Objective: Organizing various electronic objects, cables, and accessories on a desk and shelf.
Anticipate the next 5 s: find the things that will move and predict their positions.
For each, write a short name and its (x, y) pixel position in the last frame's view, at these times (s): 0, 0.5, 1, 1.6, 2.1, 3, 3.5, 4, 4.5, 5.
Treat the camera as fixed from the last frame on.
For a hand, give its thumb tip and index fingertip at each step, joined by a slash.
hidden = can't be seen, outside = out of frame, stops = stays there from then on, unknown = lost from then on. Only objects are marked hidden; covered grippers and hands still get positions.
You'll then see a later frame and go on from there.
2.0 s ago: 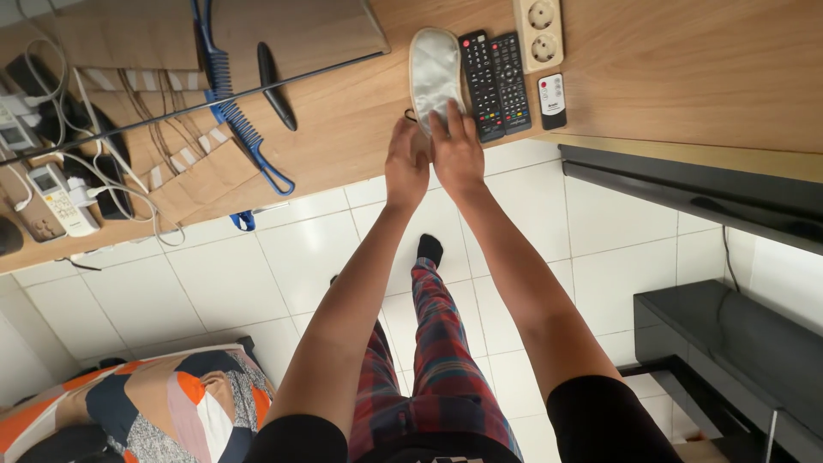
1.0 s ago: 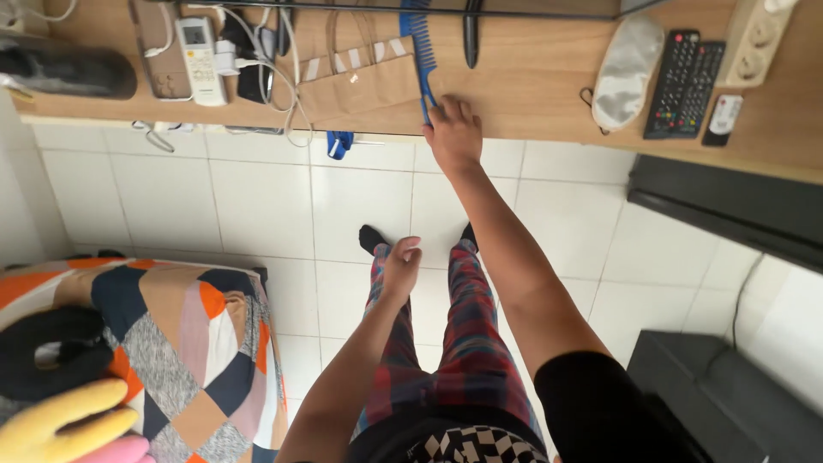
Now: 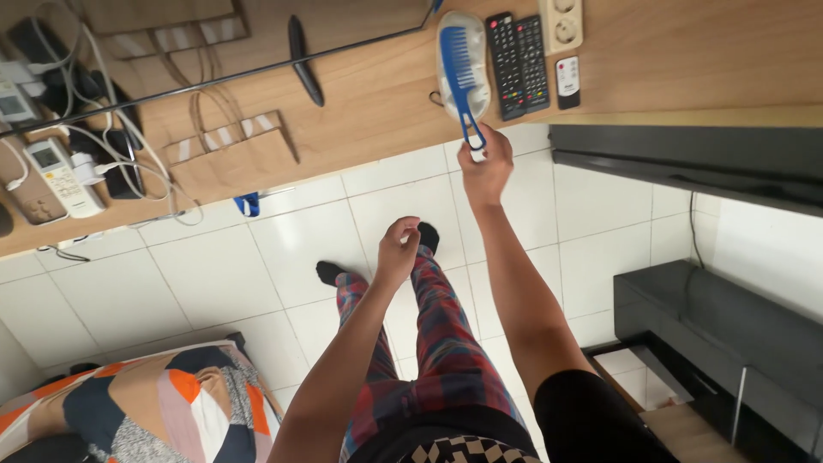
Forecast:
blue wide-tooth comb: (460, 84) (463, 55) (452, 74) stops
brown paper bag: (233, 159) (233, 159) (233, 159) (278, 196) (224, 314) (201, 258) hidden hidden hidden hidden
left hand: (416, 231)/(417, 220) (419, 234)/(419, 223) (317, 264)/(318, 256) (248, 287)/(252, 277) (226, 345)/(228, 333) (222, 338)/(227, 330) (206, 329)/(210, 320) (211, 318)/(216, 309) (205, 324)/(208, 314) (183, 362)/(186, 354)
right hand: (465, 146)/(480, 122) (451, 124)/(459, 108) (272, 173)/(260, 149) (306, 238)/(319, 209) (263, 332)/(265, 316) (217, 277)/(224, 258) (170, 224)/(172, 220) (156, 218)/(160, 217) (163, 229)/(170, 210) (157, 330)/(166, 319)

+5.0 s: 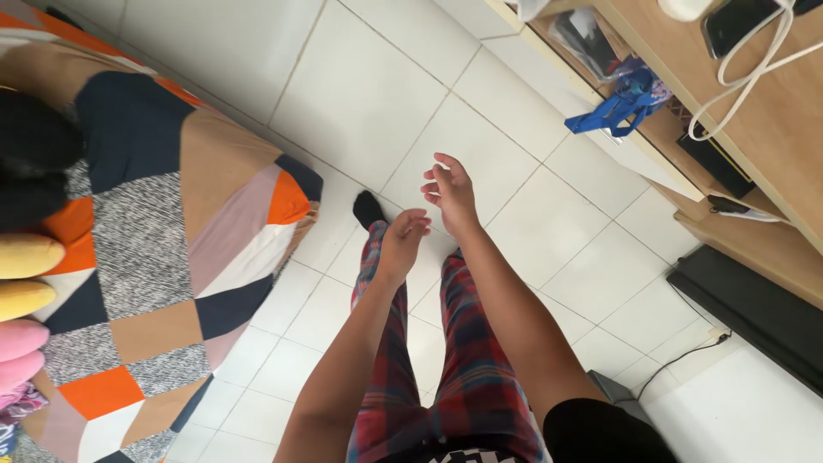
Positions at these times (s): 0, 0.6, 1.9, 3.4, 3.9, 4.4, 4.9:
left hand: (424, 223)/(427, 215) (376, 237)/(383, 227) (545, 110)/(553, 100) outside outside outside outside
right hand: (437, 165)/(436, 155) (445, 129)/(455, 110) outside outside outside outside outside

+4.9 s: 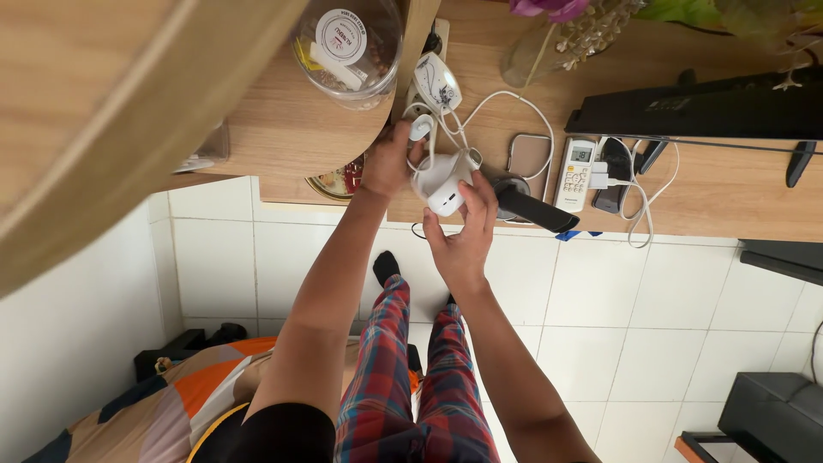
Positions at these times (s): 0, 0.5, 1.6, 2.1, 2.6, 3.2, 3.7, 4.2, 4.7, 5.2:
white charger with cable: (420, 129) (403, 179) (516, 340) (588, 453) outside outside outside outside outside (571, 443)
left hand: (420, 141)/(410, 127) (414, 196)/(399, 170) (565, 461)/(565, 385) outside outside outside outside outside outside outside
right hand: (428, 210)/(461, 182) (426, 217)/(468, 176) outside outside/(632, 459) outside outside outside outside outside outside

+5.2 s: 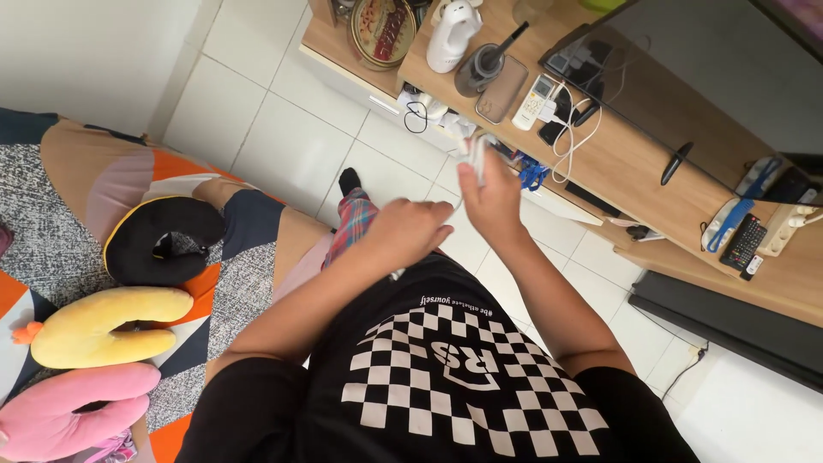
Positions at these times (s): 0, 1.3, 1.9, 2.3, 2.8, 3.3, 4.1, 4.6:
white charger with cable: (475, 161) (325, 7) outside outside (284, 18) (281, 18) (328, 39) (333, 53)
clear plastic container of cables: outside outside outside outside outside outside (310, 97) (313, 107)
pink square lid: outside outside outside outside outside outside (330, 35) (331, 42)
left hand: (448, 234)/(442, 219) outside outside outside outside outside (339, 41)/(350, 54) (340, 53)/(350, 63)
right hand: (467, 163)/(472, 144) outside outside outside outside outside (344, 73)/(342, 1) (329, 101)/(328, 36)

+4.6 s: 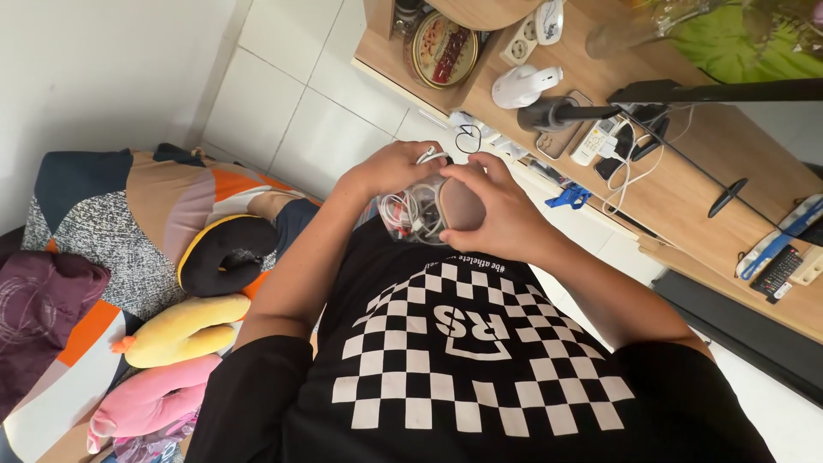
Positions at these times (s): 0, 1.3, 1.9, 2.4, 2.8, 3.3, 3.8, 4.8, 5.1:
white charger with cable: (431, 157) (386, 141) (407, 124) (401, 133) (405, 132) (390, 146) (381, 143) (423, 138) (434, 129)
clear plastic container of cables: (411, 212) (408, 188) (414, 204) (411, 214) (410, 217) (393, 226) (387, 227) (409, 214) (404, 213)
pink square lid: (462, 206) (463, 214) (482, 196) (469, 103) (459, 103) (474, 24) outside (468, 5) (468, 5)
left hand: (441, 164)/(443, 161) (399, 145)/(409, 142) (424, 131)/(432, 117) (414, 131)/(424, 115) (419, 129)/(429, 97) (406, 150)/(414, 128) (397, 146)/(403, 128) (433, 160)/(403, 74) (402, 124)/(417, 101)
right hand: (446, 242)/(445, 174) (475, 251)/(446, 200) (488, 234)/(455, 167) (483, 116)/(490, 96) (484, 127)/(475, 119) (479, 53)/(474, 40) (464, 37)/(465, 16) (423, 158)/(408, 127) (447, 138)/(444, 108)

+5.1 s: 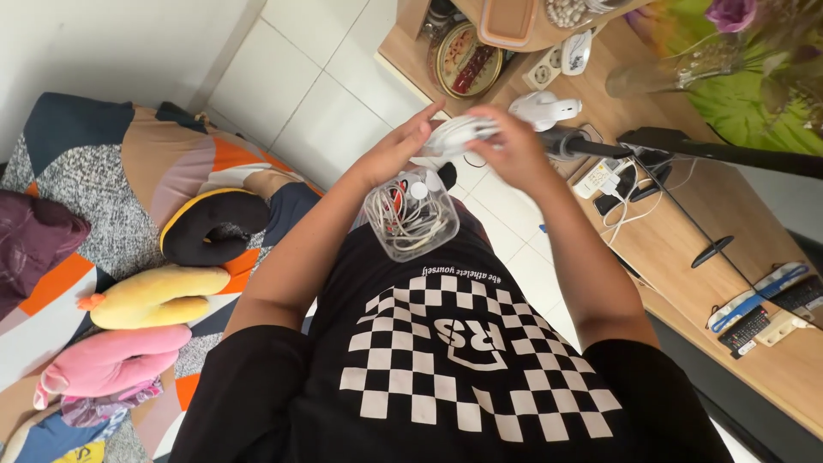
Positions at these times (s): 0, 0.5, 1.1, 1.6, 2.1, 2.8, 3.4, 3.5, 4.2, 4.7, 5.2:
white charger with cable: (457, 136) (432, 201) (403, 207) (412, 195) (443, 160) (435, 145) (438, 155) (437, 166) (422, 172) (428, 163) (422, 153)
clear plastic container of cables: (411, 215) (413, 207) (406, 207) (412, 200) (449, 160) (436, 149) (441, 159) (437, 171) (422, 173) (428, 164) (422, 156)
pink square lid: (507, 18) (507, 18) (507, 18) (507, 18) (507, 18) (512, 12) (521, 147) (495, 161) (468, 170) (480, 163) (468, 153)
left hand: (428, 126)/(443, 105) (439, 128)/(453, 136) (439, 129)/(455, 135) (429, 120)/(450, 131) (377, 127)/(434, 111) (379, 113)/(419, 103) (385, 113)/(430, 108) (398, 120)/(442, 118) (403, 131)/(444, 150) (410, 121)/(450, 145) (419, 110)/(461, 129)
right hand: (468, 148)/(471, 117) (453, 215)/(440, 183) (425, 240)/(405, 196) (443, 246)/(431, 211) (471, 205)/(475, 187) (501, 55)/(502, 36) (553, 129)/(548, 102) (526, 141)/(516, 113) (457, 223)/(463, 127) (463, 216)/(472, 122) (452, 214)/(463, 119)

